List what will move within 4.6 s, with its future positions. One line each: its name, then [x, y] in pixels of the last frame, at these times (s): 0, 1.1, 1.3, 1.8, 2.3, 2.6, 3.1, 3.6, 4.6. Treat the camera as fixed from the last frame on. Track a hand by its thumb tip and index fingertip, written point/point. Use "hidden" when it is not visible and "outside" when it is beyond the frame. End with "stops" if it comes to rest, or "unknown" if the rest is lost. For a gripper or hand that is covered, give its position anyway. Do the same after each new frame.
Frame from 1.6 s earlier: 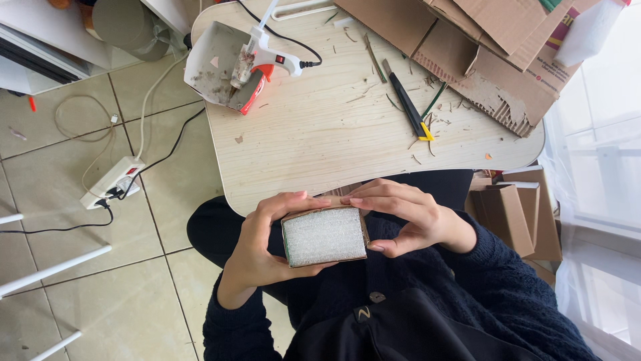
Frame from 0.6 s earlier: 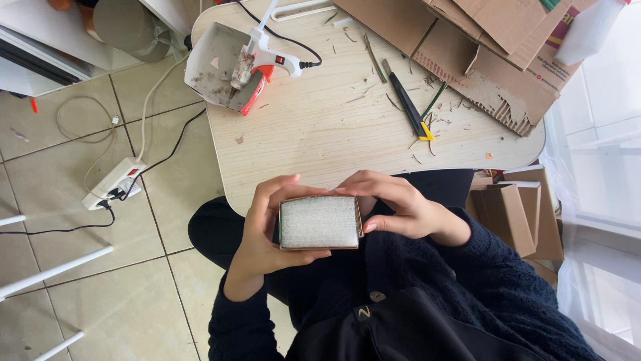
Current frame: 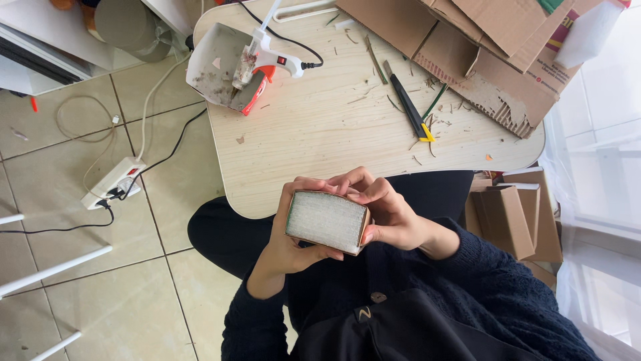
cardboard-wrapped white foam block: [327, 222] [327, 237] [330, 240] [330, 243] [307, 202] [302, 189] [300, 177] [301, 173] [303, 148]
left hand: [345, 256]/[320, 187] [365, 273]/[314, 219] [372, 272]/[316, 221] [372, 272]/[312, 223] [277, 182]/[265, 165] [252, 159]/[251, 146] [254, 138]/[253, 134] [265, 132]/[260, 128] [327, 157]/[266, 131]
right hand: [365, 237]/[354, 202] [375, 246]/[372, 214] [381, 261]/[373, 232] [372, 259]/[371, 237] [337, 236]/[332, 198] [368, 207]/[349, 202] [366, 207]/[348, 195] [362, 210]/[351, 186] [342, 194]/[354, 163]

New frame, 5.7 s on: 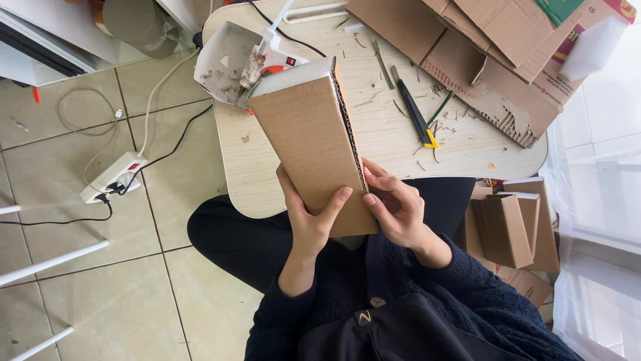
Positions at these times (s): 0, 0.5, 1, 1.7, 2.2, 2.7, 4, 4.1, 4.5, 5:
cardboard-wrapped white foam block: [314, 147] [314, 148] [312, 151] [364, 149] [371, 151] [318, 136] [302, 138] [292, 138] [290, 148] [282, 145]
left hand: [348, 189]/[296, 147] [344, 192]/[293, 150] [334, 193]/[296, 157] [369, 227]/[343, 160] [370, 215]/[349, 165] [344, 185]/[292, 139] [340, 183]/[262, 151] [318, 180]/[265, 154] [299, 176]/[295, 157] [347, 196]/[286, 168]
right hand: [368, 195]/[366, 176] [368, 198]/[365, 177] [375, 192]/[368, 170] [374, 190]/[388, 148] [360, 202]/[386, 148] [353, 205]/[353, 136] [346, 239]/[346, 161] [345, 238]/[348, 164] [332, 223]/[346, 171] [340, 212]/[355, 168]

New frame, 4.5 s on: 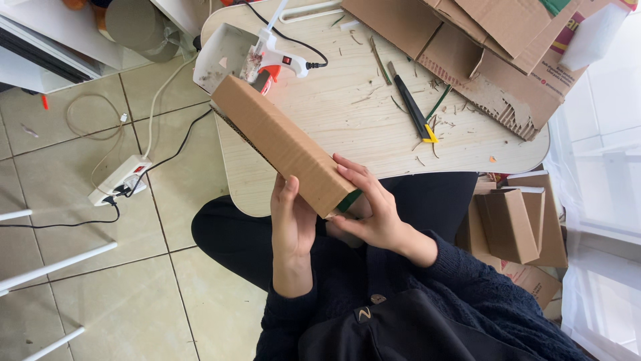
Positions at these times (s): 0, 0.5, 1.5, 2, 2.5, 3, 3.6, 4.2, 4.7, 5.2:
cardboard-wrapped white foam block: [284, 145] [277, 143] [324, 176] [339, 154] [324, 144] [319, 144] [311, 145] stops
left hand: [293, 173]/[291, 154] [341, 191]/[282, 166] [333, 229]/[320, 228] [332, 231]/[339, 241] [365, 225]/[354, 212] [346, 215]/[336, 213] [299, 221]/[294, 220] [251, 218]/[253, 215] [319, 181]/[301, 132] [313, 185]/[307, 135]
right hand: [327, 218]/[339, 166] [335, 208]/[348, 163] [369, 206]/[360, 187] [382, 201]/[381, 187] [365, 209]/[358, 191] [355, 200]/[345, 187] [352, 194]/[344, 184] [347, 179]/[346, 175] [344, 167]/[342, 162] [391, 122]/[405, 101]

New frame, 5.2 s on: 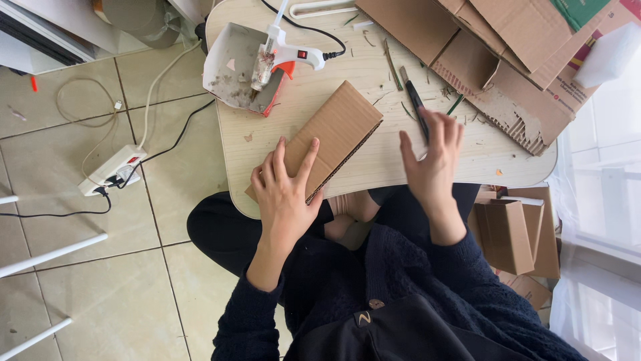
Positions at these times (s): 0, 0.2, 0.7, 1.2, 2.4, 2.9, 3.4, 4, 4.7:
black and yellow utility knife: [419, 108] [424, 116] [426, 149] [377, 180] [359, 177] [360, 174] [367, 178] [378, 184] [366, 183]
right hand: [404, 132]/[421, 112] [426, 135]/[435, 122] [430, 154]/[420, 148] [396, 185]/[394, 175] [368, 176]/[369, 172] [368, 175]/[363, 169] [380, 171]/[370, 168] [395, 184]/[387, 178] [380, 183]/[377, 181]

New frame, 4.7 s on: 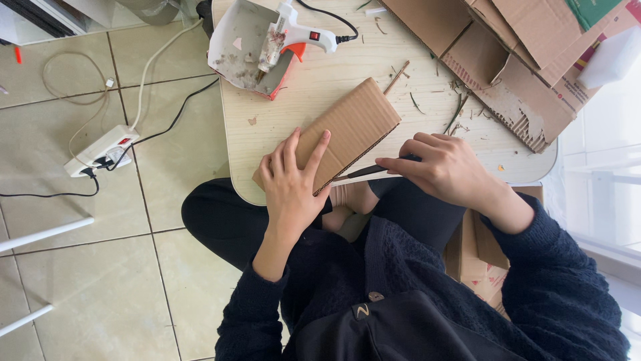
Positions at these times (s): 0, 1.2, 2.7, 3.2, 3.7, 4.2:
black and yellow utility knife: [375, 169] [365, 167] [430, 146] [381, 163] [369, 165] [373, 165]
left hand: [326, 186]/[328, 134] [327, 185]/[329, 134] [317, 190]/[312, 126] [321, 191]/[312, 131] [322, 194]/[316, 135] [325, 194]/[320, 134]
right hand: [390, 169]/[387, 167] [374, 162]/[373, 163] [437, 151]/[431, 147] [398, 161]/[394, 162] [381, 161]/[381, 161] [384, 161]/[380, 161]

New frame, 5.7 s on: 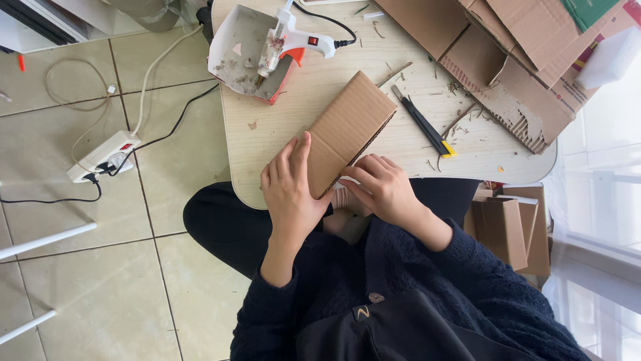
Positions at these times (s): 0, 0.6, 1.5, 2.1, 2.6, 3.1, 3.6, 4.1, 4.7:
right hand: [344, 179]/[344, 174] [344, 180]/[342, 180] [359, 178]/[357, 173] [350, 179]/[347, 175] [338, 180]/[337, 178] [349, 183]/[347, 183] [349, 181]/[343, 174] [352, 185]/[346, 179] [344, 183]/[340, 182]

